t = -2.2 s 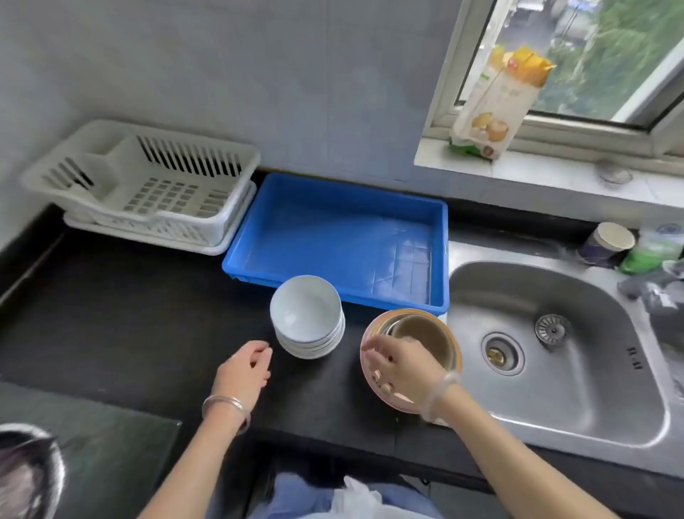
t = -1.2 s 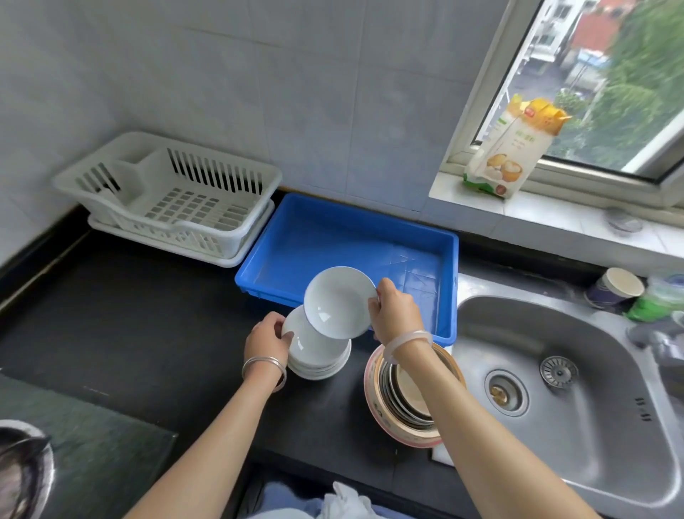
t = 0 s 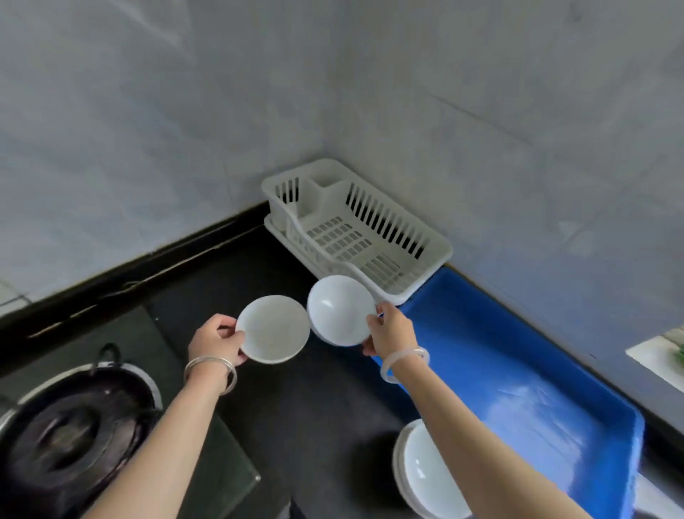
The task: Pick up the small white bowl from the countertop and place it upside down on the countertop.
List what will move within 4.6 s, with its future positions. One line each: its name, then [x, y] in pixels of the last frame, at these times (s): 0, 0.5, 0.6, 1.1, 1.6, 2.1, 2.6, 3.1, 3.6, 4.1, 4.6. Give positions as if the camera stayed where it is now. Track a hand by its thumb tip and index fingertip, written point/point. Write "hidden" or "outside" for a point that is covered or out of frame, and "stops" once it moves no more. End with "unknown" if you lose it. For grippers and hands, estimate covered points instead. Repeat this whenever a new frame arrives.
small white bowl: [342, 310] [278, 276] [275, 274] [268, 270] [258, 256] [247, 236] stops
small white bowl: [273, 329] [214, 288] [211, 285] [210, 282] [204, 270] [198, 257] stops
small white bowl: [432, 473] [432, 473] [432, 473] [432, 473] [432, 473] [432, 473] [432, 473] [432, 473] [432, 473] [432, 459] [484, 453]
left hand: [241, 335]/[241, 325] [192, 305]/[185, 297] [190, 302]/[183, 295] [194, 299]/[185, 294] [194, 289]/[187, 288] [192, 274]/[184, 273] [192, 275]/[185, 273] [222, 291]/[220, 288] [385, 418]/[386, 406] [400, 439]/[401, 424] [406, 445]/[409, 438]
right hand: [374, 316]/[370, 315] [301, 282]/[303, 276] [297, 279]/[299, 275] [284, 278]/[290, 278] [270, 271]/[282, 265] [258, 250]/[267, 246] [257, 244]/[266, 243] [277, 249]/[269, 253] [434, 412]/[425, 405] [478, 449]/[480, 445] [527, 453]/[527, 451]

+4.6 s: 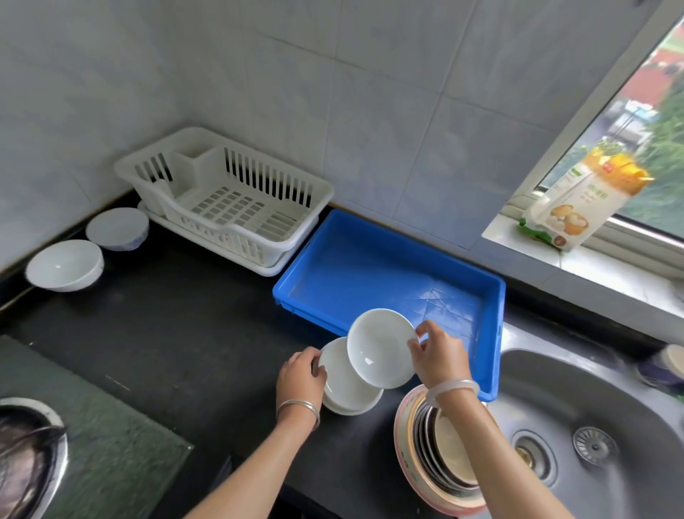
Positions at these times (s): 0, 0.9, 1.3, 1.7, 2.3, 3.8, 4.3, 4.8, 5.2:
small white bowl: [383, 348] [324, 297] [213, 286] [181, 268] [169, 262] [155, 252] stops
small white bowl: [346, 377] [257, 315] [144, 317] [114, 299] [111, 298] stops
small white bowl: hidden [349, 382] [349, 382] [349, 382] [349, 382] [349, 382] [348, 376] [348, 375] [365, 360]
left hand: [321, 366]/[323, 360] [219, 320]/[224, 313] [112, 338]/[110, 327] [86, 321]/[81, 315] [90, 320]/[83, 317] [190, 337]/[190, 328] [317, 378]/[311, 355] [319, 384]/[314, 364] [320, 385]/[317, 365]
right hand: [412, 334]/[414, 333] [356, 293]/[353, 291] [245, 284]/[247, 276] [212, 272]/[214, 269] [190, 275]/[204, 263] [264, 284]/[255, 290] [373, 363]/[376, 355] [384, 358]/[388, 357] [398, 355]/[402, 353]

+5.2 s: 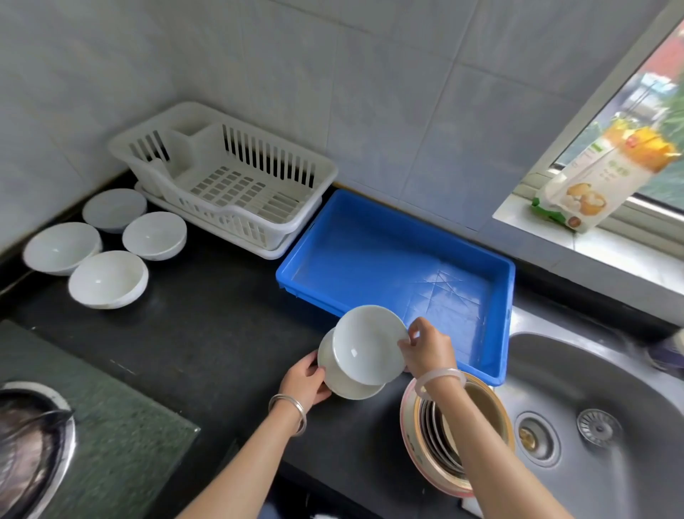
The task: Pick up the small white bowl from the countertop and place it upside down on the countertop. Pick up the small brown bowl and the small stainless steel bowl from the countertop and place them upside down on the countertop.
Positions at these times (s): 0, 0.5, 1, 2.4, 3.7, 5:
small white bowl: [371, 345] [332, 314] [234, 279] [201, 261] stops
cream-white bowl: [344, 373] [278, 331] [173, 314] [154, 314] stops
small brown bowl: [478, 423] hidden hidden hidden [474, 427] [527, 407]
left hand: [325, 369]/[322, 349] [256, 346]/[249, 332] [148, 340]/[140, 330] [132, 344]/[127, 340] [446, 410]/[445, 385] [447, 387]/[446, 396]
right hand: [405, 339]/[408, 338] [364, 313]/[367, 306] [267, 282]/[269, 275] [222, 273]/[232, 270] [493, 418]/[498, 409] [547, 410]/[544, 406]

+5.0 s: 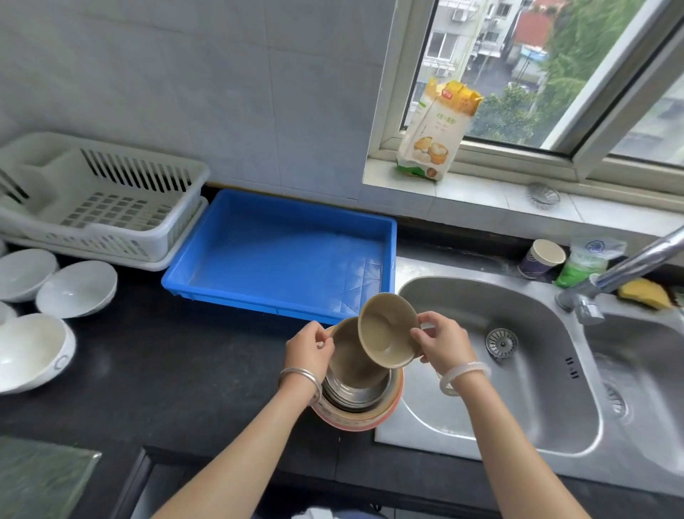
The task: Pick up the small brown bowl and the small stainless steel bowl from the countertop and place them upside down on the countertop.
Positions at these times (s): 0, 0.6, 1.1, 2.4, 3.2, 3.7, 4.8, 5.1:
small brown bowl: [389, 331] [265, 309] [152, 312] [131, 311] stops
small brown bowl: [353, 354] [219, 342] [99, 370] [93, 373] stops
small stainless steel bowl: [357, 392] [357, 392] [357, 392] [357, 392] [357, 392] [354, 369] [386, 321] [336, 303]
stainless steel bowl: hidden hidden hidden hidden hidden hidden [340, 346] [280, 337]
left hand: [327, 336]/[326, 344] [180, 354]/[181, 359] [63, 398]/[63, 396] [54, 408]/[50, 404] [315, 359]/[315, 343] [322, 363]/[321, 347] [310, 333]/[311, 334] [246, 337]/[245, 335]
right hand: [414, 330]/[411, 327] [295, 309]/[294, 307] [186, 312]/[184, 304] [163, 310]/[168, 303] [382, 348]/[382, 354] [385, 348]/[390, 350] [415, 321]/[418, 320] [369, 299]/[371, 299]

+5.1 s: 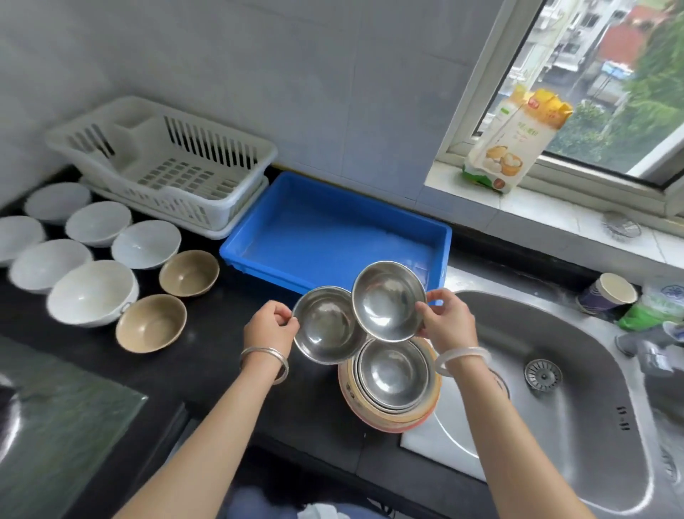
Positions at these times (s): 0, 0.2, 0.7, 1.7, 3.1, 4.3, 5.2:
small stainless steel bowl: [389, 301] [333, 299] [246, 300] [234, 298] stops
stainless steel bowl: [328, 324] [275, 333] [204, 353] [202, 359] stops
small stainless steel bowl: [393, 372] [393, 372] [393, 372] [393, 372] [396, 368] [440, 354] [319, 309]
wide stainless steel bowl: hidden hidden hidden hidden [370, 391] [392, 371] [289, 377]
left hand: [294, 318]/[294, 316] [238, 339]/[237, 335] [166, 368]/[165, 364] [160, 371]/[163, 357] [359, 355]/[359, 343] [371, 331]/[370, 332] [249, 368]/[253, 365]
right hand: [419, 303]/[422, 303] [364, 299]/[365, 298] [278, 298]/[277, 294] [256, 301]/[262, 299] [431, 358]/[432, 357] [466, 359]/[460, 359] [347, 310]/[341, 310]

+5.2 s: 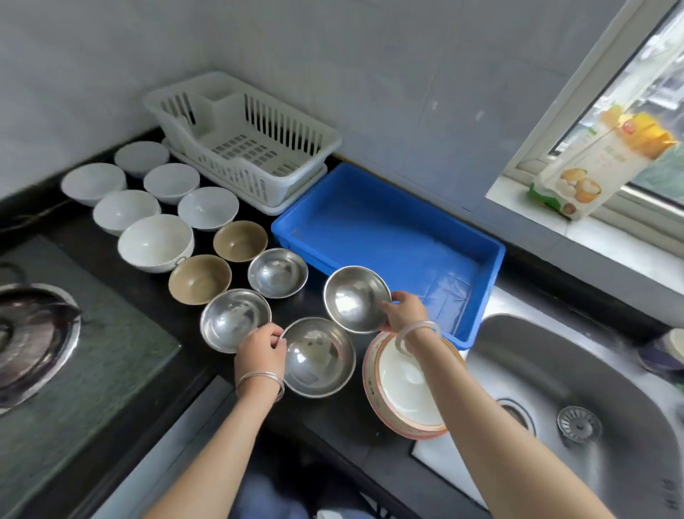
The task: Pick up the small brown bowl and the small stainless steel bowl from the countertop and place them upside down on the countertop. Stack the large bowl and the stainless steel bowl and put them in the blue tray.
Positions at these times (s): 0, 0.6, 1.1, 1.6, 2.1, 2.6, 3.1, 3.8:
small stainless steel bowl: [357, 299] [330, 305] [328, 301] stops
wide stainless steel bowl: [316, 356] [295, 361] [291, 360] [292, 353] stops
large orange-rimmed bowl: [418, 382] [418, 382] [418, 382] [418, 382] [418, 376] [398, 363] [447, 377] [478, 472]
left hand: [280, 339]/[284, 337] [263, 346]/[267, 349] [258, 345]/[263, 340] [261, 328]/[267, 319] [387, 354]/[383, 344] [364, 329]/[368, 328] [418, 330]/[421, 333] [455, 417]/[459, 416]
right hand: [383, 306]/[378, 305] [360, 315]/[353, 315] [348, 316]/[347, 310] [365, 300]/[367, 293] [459, 384]/[458, 379] [442, 375]/[443, 379] [499, 409]/[493, 417] [526, 518]/[518, 515]

